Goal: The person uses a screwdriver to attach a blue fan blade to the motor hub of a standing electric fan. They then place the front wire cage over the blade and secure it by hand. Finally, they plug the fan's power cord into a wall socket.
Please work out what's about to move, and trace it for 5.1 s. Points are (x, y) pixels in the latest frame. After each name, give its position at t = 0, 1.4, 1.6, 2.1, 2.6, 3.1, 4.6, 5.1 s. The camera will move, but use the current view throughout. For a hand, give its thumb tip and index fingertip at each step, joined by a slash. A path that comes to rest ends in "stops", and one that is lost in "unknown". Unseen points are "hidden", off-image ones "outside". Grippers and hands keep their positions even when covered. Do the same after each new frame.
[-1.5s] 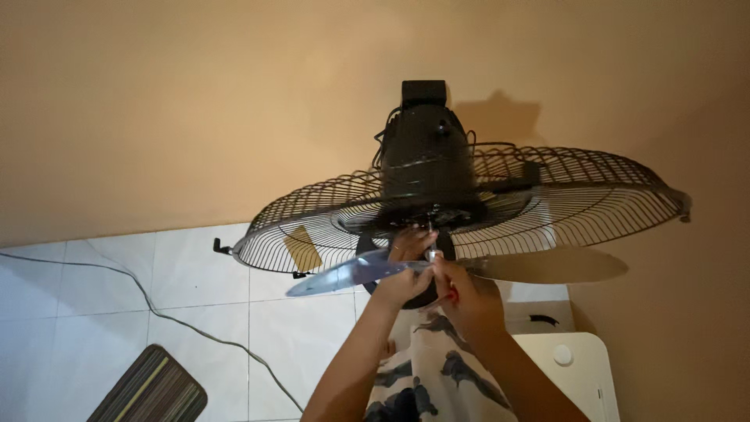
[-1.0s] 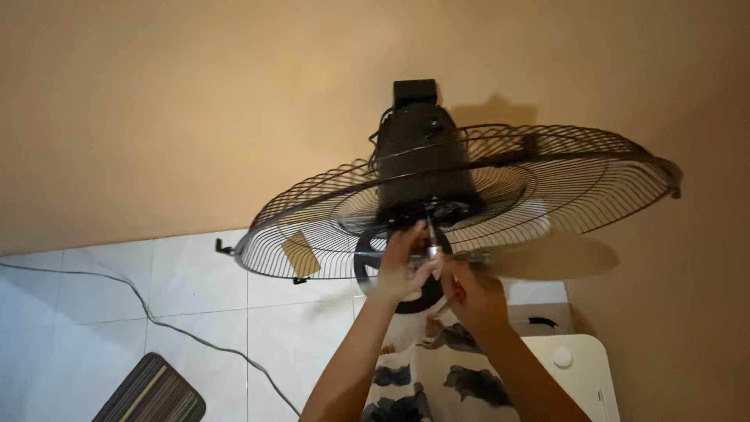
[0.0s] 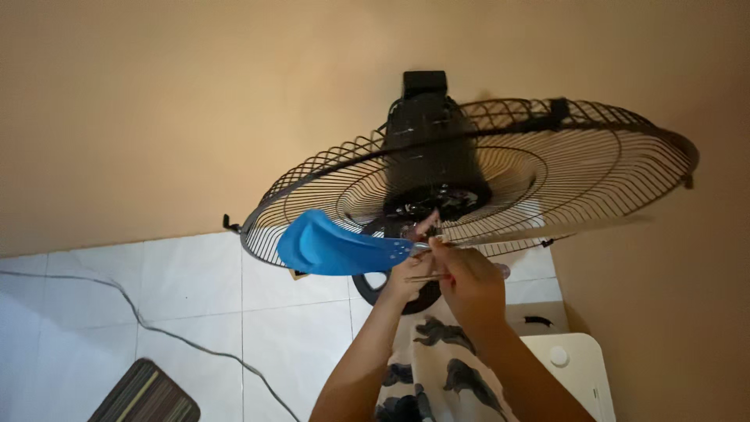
blue fan blade: (424, 247) (426, 256) (429, 256) (419, 242) (417, 228) (420, 242) stops
purple and red screwdriver: (449, 277) hidden hidden (484, 284) (511, 275) (495, 264) (488, 196) (493, 193)
black standing fan with rear cage: (431, 155) (429, 153) (435, 154) (419, 158) (416, 160) (417, 165) (407, 170) (407, 170)
left hand: (434, 247)/(433, 217) (425, 261)/(424, 254) (428, 261)/(424, 257) (415, 250)/(412, 245) (411, 233)/(409, 228) (428, 248)/(423, 239) stops
right hand: (443, 262)/(437, 240) (434, 263)/(434, 248) (433, 263)/(434, 249) (455, 283)/(470, 281) (497, 292)/(492, 284) (476, 271)/(462, 247) (469, 225)/(459, 220) (465, 228)/(457, 222)

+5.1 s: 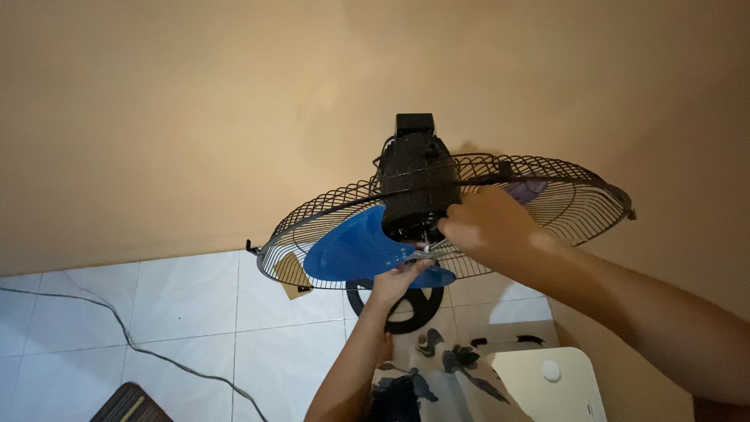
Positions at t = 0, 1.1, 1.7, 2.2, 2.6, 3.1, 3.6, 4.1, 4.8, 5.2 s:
blue fan blade: (423, 254) (424, 255) (424, 254) (424, 256) (423, 255) (424, 254) (425, 249) (426, 243) (427, 241) (430, 237)
purple and red screwdriver: (490, 205) (479, 203) (479, 204) (473, 198) (469, 201) (452, 199) hidden hidden (462, 217) (474, 221)
left hand: (429, 262)/(426, 250) (430, 261)/(425, 248) (431, 263)/(427, 251) (431, 262)/(429, 250) (431, 262)/(427, 251) (433, 259)/(430, 252) (433, 258)/(428, 247) (432, 254)/(429, 243) (431, 249)/(428, 238) (432, 246)/(428, 234)
right hand: (466, 237)/(459, 230) (457, 234)/(457, 231) (460, 235)/(460, 234) (456, 237)/(457, 234) (451, 242)/(453, 235) (456, 229)/(461, 221) (465, 225)/(472, 220) (463, 237)/(470, 219) (461, 217)/(456, 201) (457, 213)/(472, 189)

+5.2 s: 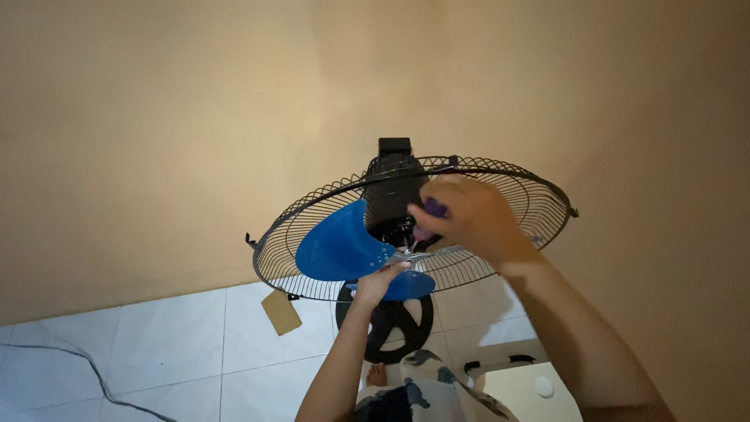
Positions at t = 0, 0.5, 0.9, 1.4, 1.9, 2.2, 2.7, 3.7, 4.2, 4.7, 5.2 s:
blue fan blade: (404, 257) (403, 260) (404, 261) (403, 264) (399, 265) (404, 269) (405, 270) (405, 268) (404, 266) (408, 269) (406, 277)
purple and red screwdriver: (428, 219) (422, 221) (421, 213) (433, 228) (450, 221) (426, 226) (436, 233) (429, 228) (448, 222) (460, 258) (436, 314)
left hand: (407, 264)/(402, 255) (405, 267)/(402, 258) (404, 269)/(400, 261) (406, 274)/(403, 265) (406, 271)/(404, 270) (413, 275)/(410, 268) (407, 275)/(404, 271) (412, 274)/(407, 267) (412, 272)/(407, 264) (416, 277)/(411, 263) (412, 283)/(409, 276)
right hand: (413, 214)/(424, 193) (395, 223)/(392, 216) (404, 190)/(399, 201) (412, 225)/(423, 229) (444, 183)/(447, 195) (414, 227)/(408, 203) (411, 210)/(420, 218) (406, 222)/(413, 229) (435, 191)/(437, 203) (424, 255)/(434, 262) (419, 316)/(424, 297)

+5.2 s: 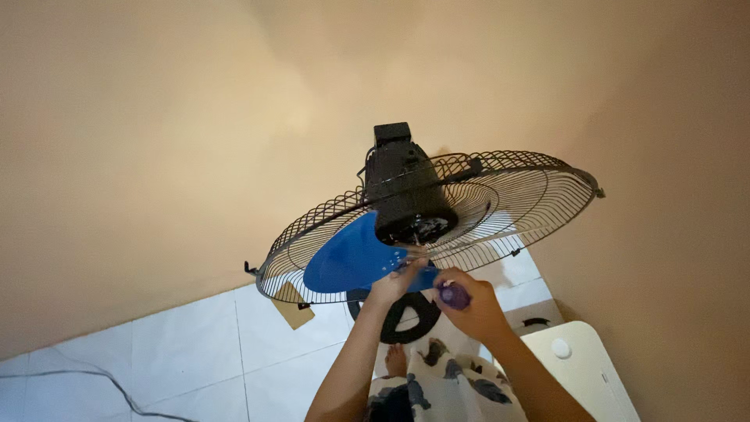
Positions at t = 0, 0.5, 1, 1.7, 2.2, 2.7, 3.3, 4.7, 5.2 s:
blue fan blade: (416, 258) (393, 413) stops
purple and red screwdriver: (451, 293) (471, 325) outside outside (492, 394) (492, 394) (492, 394) (492, 394) hidden
left hand: (424, 261)/(420, 254) (424, 324)/(411, 302) outside outside outside outside outside (348, 408)/(391, 403) outside
right hand: (434, 296)/(436, 277) (451, 314)/(455, 298) outside outside outside outside outside (538, 341)/(585, 376) outside

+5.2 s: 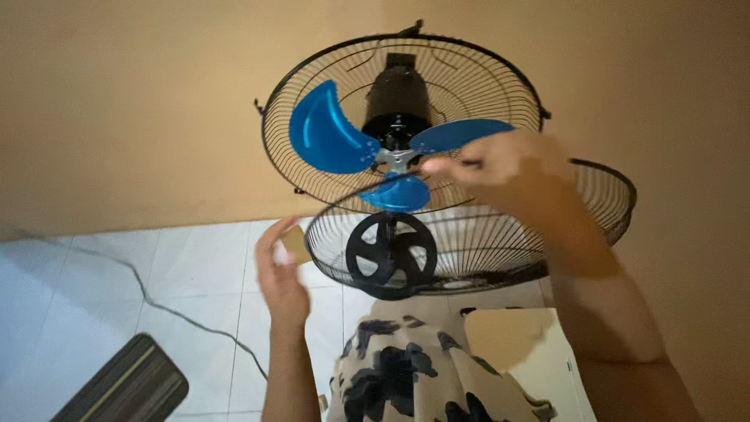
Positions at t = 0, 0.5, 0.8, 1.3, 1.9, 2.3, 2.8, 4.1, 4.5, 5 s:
front wire fan cage: (469, 234) (449, 234) (422, 210) (399, 173) (421, 160) (413, 170) (415, 170) (413, 160) stops
left hand: (296, 257)/(292, 233) (302, 264)/(312, 287) (232, 274)/(257, 284) (328, 250)/(333, 246) (400, 236)/(399, 231) (397, 229)/(402, 230) (400, 234)/(408, 230) (413, 244)/(415, 243) (409, 249)/(410, 241) (422, 262)/(426, 265)
right hand: (430, 172)/(469, 189) (451, 178)/(467, 154) (574, 75)/(570, 90) (462, 45)/(502, 85) (461, 67)/(480, 86) (452, 80)/(473, 98) (439, 86)/(461, 100) (407, 73)/(428, 77) (404, 78)/(429, 88) (418, 77)/(431, 66)

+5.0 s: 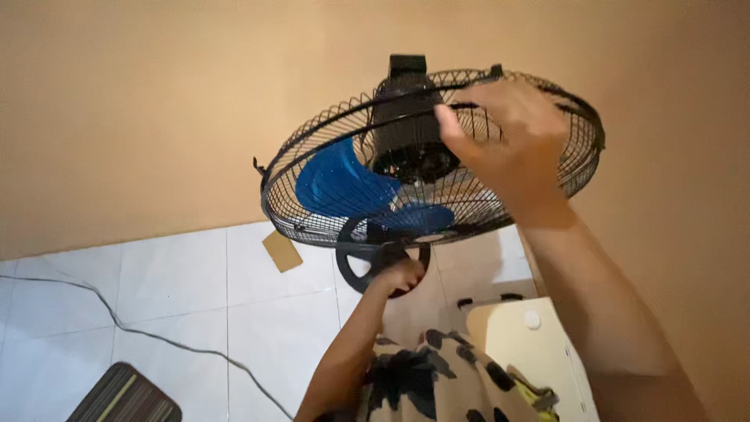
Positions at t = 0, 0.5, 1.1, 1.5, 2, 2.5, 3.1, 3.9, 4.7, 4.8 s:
front wire fan cage: (431, 188) (435, 194) (441, 202) (440, 213) (438, 206) (437, 206) (449, 200) (438, 211) (417, 210) (416, 210)
black standing fan with rear cage: (410, 127) (410, 127) (434, 140) (438, 144) (436, 142) (435, 147) (443, 135) (428, 146) (421, 147) (419, 147)
left hand: (422, 271)/(426, 272) (437, 88)/(431, 59) (437, 101)/(433, 97) (451, 116)/(432, 121) (460, 116)/(441, 117) (459, 118)/(437, 119) (444, 112)/(433, 104) (436, 125)/(415, 121) (415, 126)/(396, 111) (408, 118)/(391, 96)
right hand: (444, 107)/(463, 97) (488, 103)/(531, 72) (492, 120)/(500, 105) (485, 142)/(510, 140) (487, 104)/(507, 126) (478, 115)/(533, 119) (579, 157)/(579, 132) (456, 139)/(467, 117) (563, 210)/(561, 192) (550, 213)/(550, 201)

